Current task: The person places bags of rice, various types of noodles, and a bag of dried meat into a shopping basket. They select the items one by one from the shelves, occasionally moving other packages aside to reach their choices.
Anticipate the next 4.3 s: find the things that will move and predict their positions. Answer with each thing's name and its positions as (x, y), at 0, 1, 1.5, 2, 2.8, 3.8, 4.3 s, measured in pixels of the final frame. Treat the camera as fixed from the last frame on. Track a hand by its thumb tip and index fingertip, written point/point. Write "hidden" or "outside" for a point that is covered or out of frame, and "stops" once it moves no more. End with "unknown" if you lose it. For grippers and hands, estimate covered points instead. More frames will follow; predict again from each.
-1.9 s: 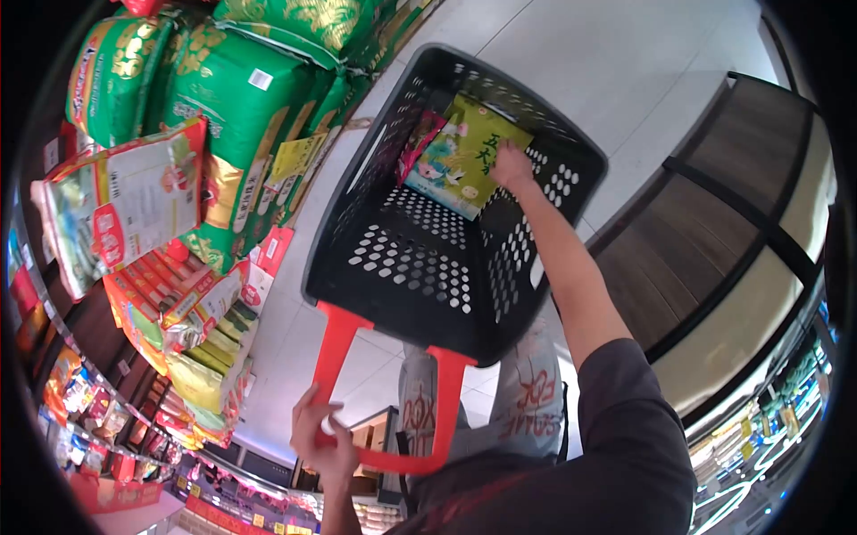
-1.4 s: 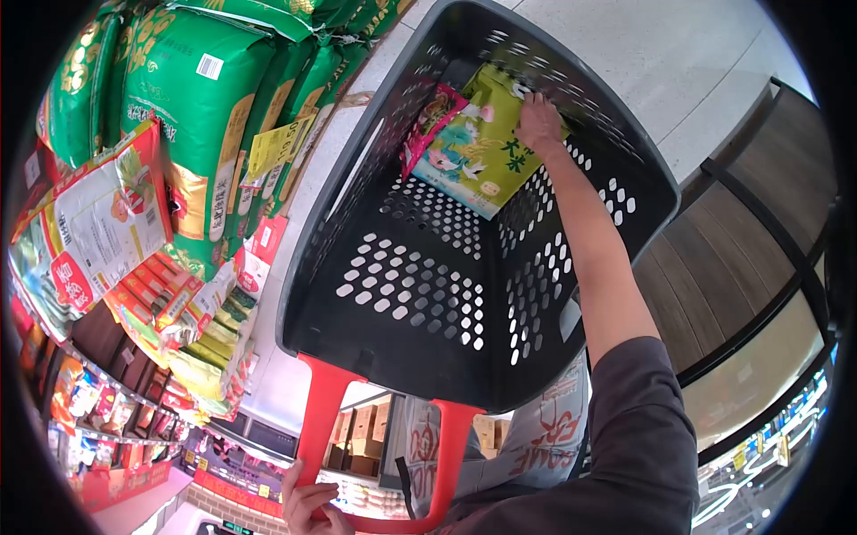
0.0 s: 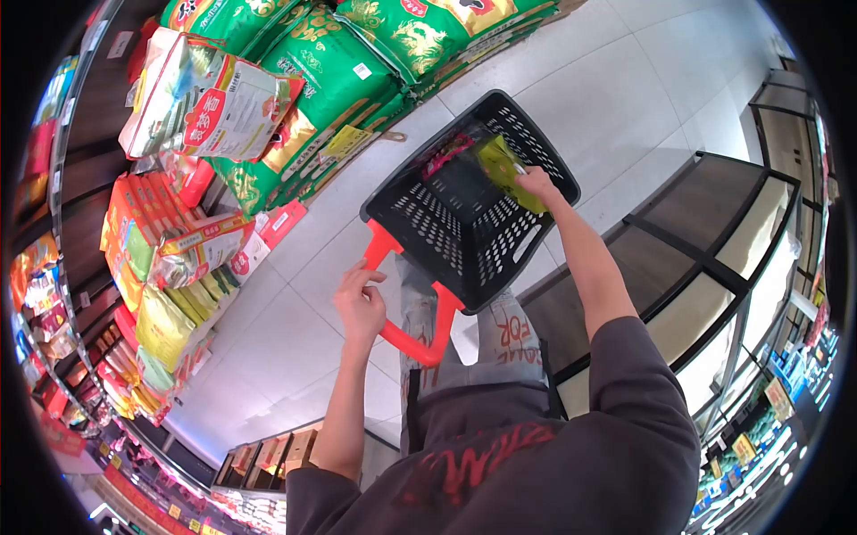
black shopping basket with red handle: (469, 203) (487, 191) (503, 188) (510, 182) stops
yellow-green rice bag: (509, 171) (526, 155) (538, 154) stops
white rice bag with red label: (210, 104) (210, 104) (210, 104) (208, 97) (232, 101) (246, 108) (235, 109)
left hand: (365, 290)/(378, 280) (402, 249)/(417, 237) (423, 244)/(421, 240) (152, 120)/(129, 106) (166, 122)/(163, 115) (159, 99)/(160, 104) (157, 96)/(157, 103)
right hand: (517, 180)/(520, 178) (558, 161)/(561, 147) (559, 265)/(575, 238) (550, 305)/(549, 303) (489, 342)/(490, 333) (488, 329)/(486, 322) (480, 340)/(498, 336)

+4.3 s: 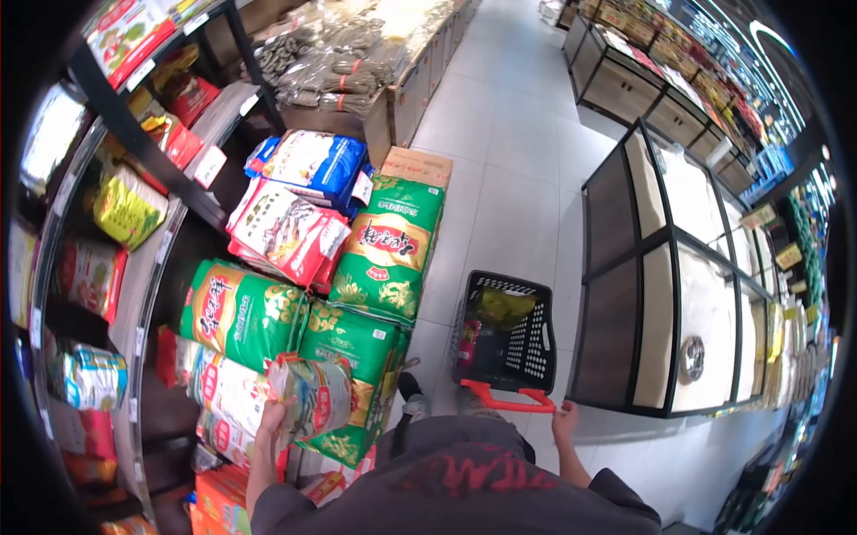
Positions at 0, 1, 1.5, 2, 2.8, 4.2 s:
pink snack packet: (470, 340) (470, 340) (466, 336) (476, 325) (593, 410) (574, 467)
white rice bag with red label: (311, 395) (316, 399) (322, 396) (330, 385) (357, 396) (559, 342)
left hand: (293, 397)/(291, 402) (303, 414)/(298, 414) (314, 419)/(291, 404) (321, 409)/(319, 416) (339, 389)/(339, 390) (561, 347)/(550, 345)
right hand: (558, 412)/(564, 403) (505, 362)/(502, 361) (468, 348)/(477, 345) (475, 338)/(477, 341) (583, 411)/(576, 412) (562, 474)/(557, 478)

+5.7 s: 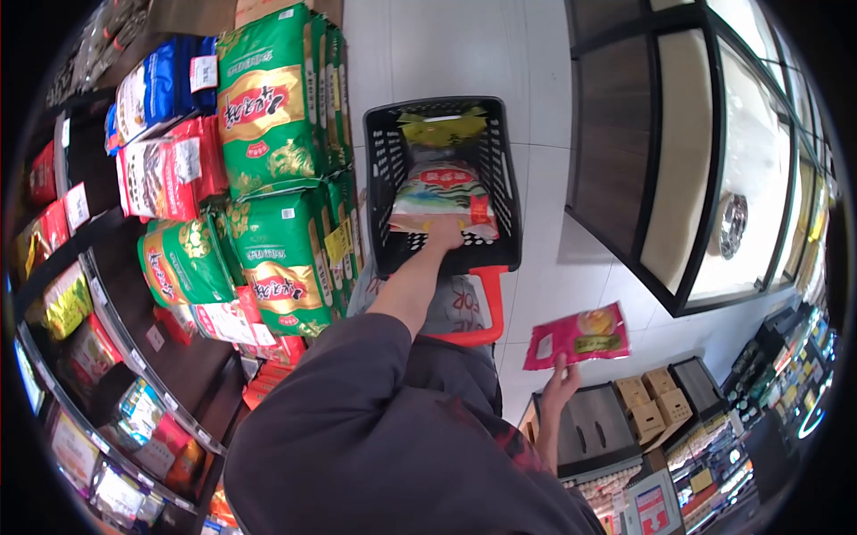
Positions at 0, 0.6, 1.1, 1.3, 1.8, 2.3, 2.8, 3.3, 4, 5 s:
black shopping basket with red handle: (442, 187) (442, 187) (422, 186) (422, 190) (438, 171) (440, 127) (425, 64) outside outside outside
pink snack packet: (578, 337) (384, 163) (377, 153) (377, 153) (377, 153) hidden hidden hidden hidden hidden
left hand: (454, 239)/(451, 232) (435, 269)/(445, 248) (440, 345)/(434, 332) (444, 343)/(435, 327) (444, 286)/(430, 287) (435, 226)/(427, 229) (424, 143)/(418, 149) (408, 20)/(404, 29) outside unknown
right hand: (560, 358)/(560, 355) (389, 175)/(401, 175) (386, 199)/(392, 182) (438, 246)/(438, 234) (453, 297)/(458, 292) (456, 239)/(466, 243) (457, 148)/(468, 152) (448, 19)/(457, 26) outside unknown

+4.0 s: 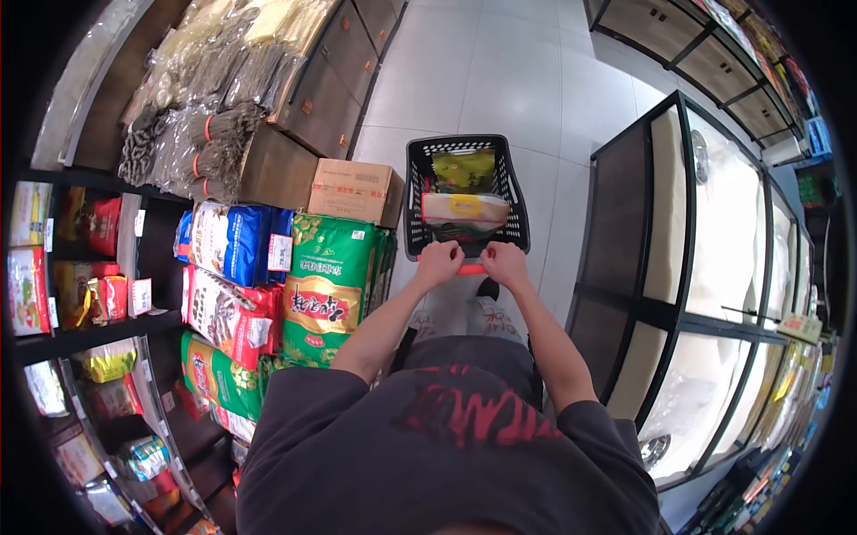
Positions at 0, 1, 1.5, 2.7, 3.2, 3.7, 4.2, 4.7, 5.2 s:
black shopping basket with red handle: (466, 201) (419, 67) (424, 27) (414, 6) (419, 5) (423, 4) (422, 3) (424, 4) outside
clear pack of round white noodle nests: hidden (279, 35) (279, 35) (279, 35) (279, 35) (285, 31) (278, 20) (280, 8) outside
left hand: (460, 250)/(455, 255) (428, 73)/(426, 80) (417, 23)/(414, 29) outside outside/(262, 3) outside/(268, 7) outside outside outside
right hand: (485, 252)/(489, 256) (450, 76)/(456, 81) (439, 31)/(444, 37) outside/(431, 0) outside/(435, 1) outside/(436, 2) outside outside/(434, 1) outside

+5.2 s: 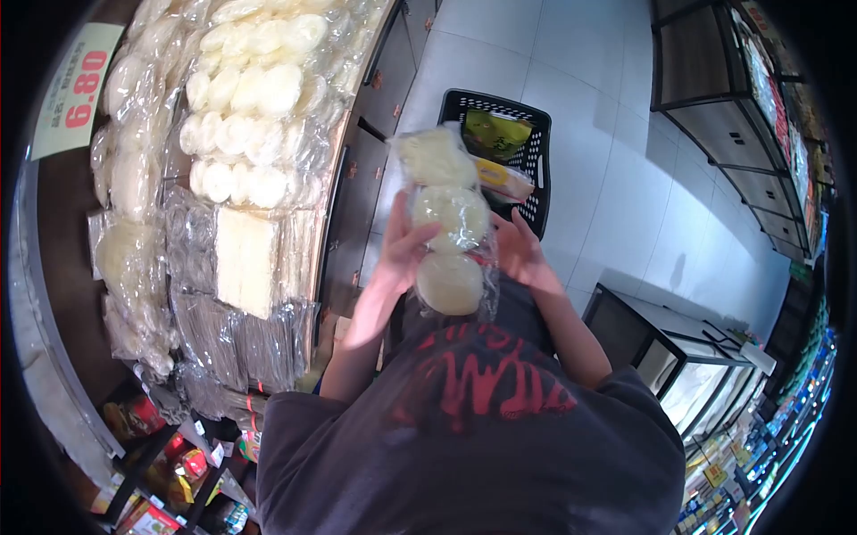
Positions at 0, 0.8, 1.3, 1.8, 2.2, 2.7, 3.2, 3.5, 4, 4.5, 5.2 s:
black shopping basket with red handle: (495, 160) (495, 160) (496, 148) (493, 139) (494, 139) (493, 143) (497, 145) (502, 132) (498, 117) (482, 102) (481, 98)
clear pack of round white noodle nests: (447, 221) (528, 177) (506, 141) (496, 151) (488, 144) (490, 135) (490, 135) hidden hidden hidden hidden
left hand: (439, 231)/(423, 182) (505, 222)/(494, 212) (489, 229)/(485, 224) (485, 231)/(483, 225) (486, 234)/(482, 228) (492, 221)/(489, 222) (503, 201)/(496, 201) (508, 180)/(500, 180) (424, 197)/(424, 187) (363, 165)/(366, 159) (107, 221)/(108, 220)
right hand: (512, 207)/(473, 209) (534, 161)/(528, 158) (501, 150)/(503, 142) (483, 153)/(484, 146) (492, 159)/(490, 148) (534, 168)/(533, 158) (510, 238)/(500, 231) (503, 211)/(512, 201) (509, 182)/(513, 175) (509, 163)/(514, 157) (517, 162)/(522, 159)

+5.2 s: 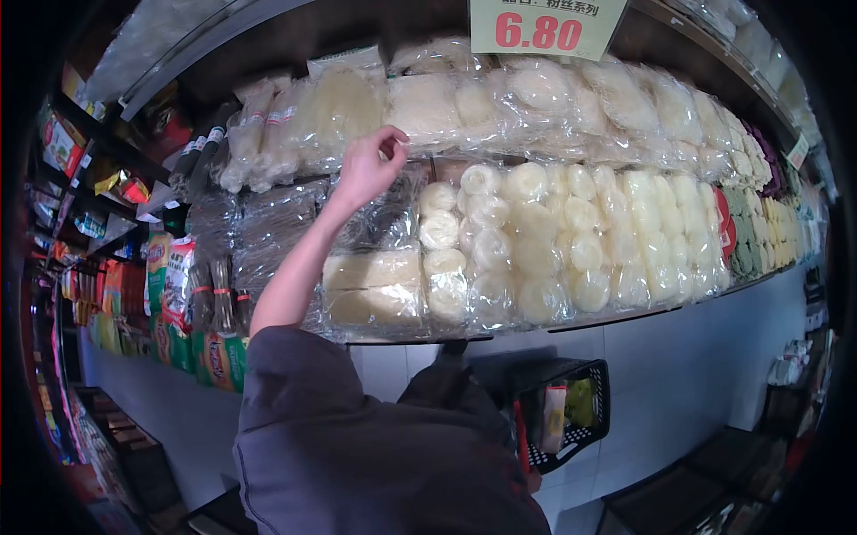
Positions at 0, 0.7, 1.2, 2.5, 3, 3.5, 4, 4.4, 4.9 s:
black shopping basket with red handle: (560, 412) (560, 410) (561, 410) (590, 436) stops
clear pack of long translucent noodles: (343, 107) (347, 114) (340, 99) (616, 322) (629, 336) (640, 355) (644, 361) (645, 370) (647, 380)
left hand: (404, 148)/(403, 143) (343, 106)/(315, 101) (337, 108)/(320, 102) (644, 343)/(641, 318) (658, 366)/(654, 353) (660, 401)/(654, 381) (658, 412)/(654, 395) (660, 424)/(657, 407) (665, 425)/(658, 407)
right hand: (522, 466)/(525, 468) (516, 462)/(526, 464) (516, 467)/(528, 464) (610, 435)/(616, 422) (644, 441)/(659, 429) (642, 441)/(654, 439) stops

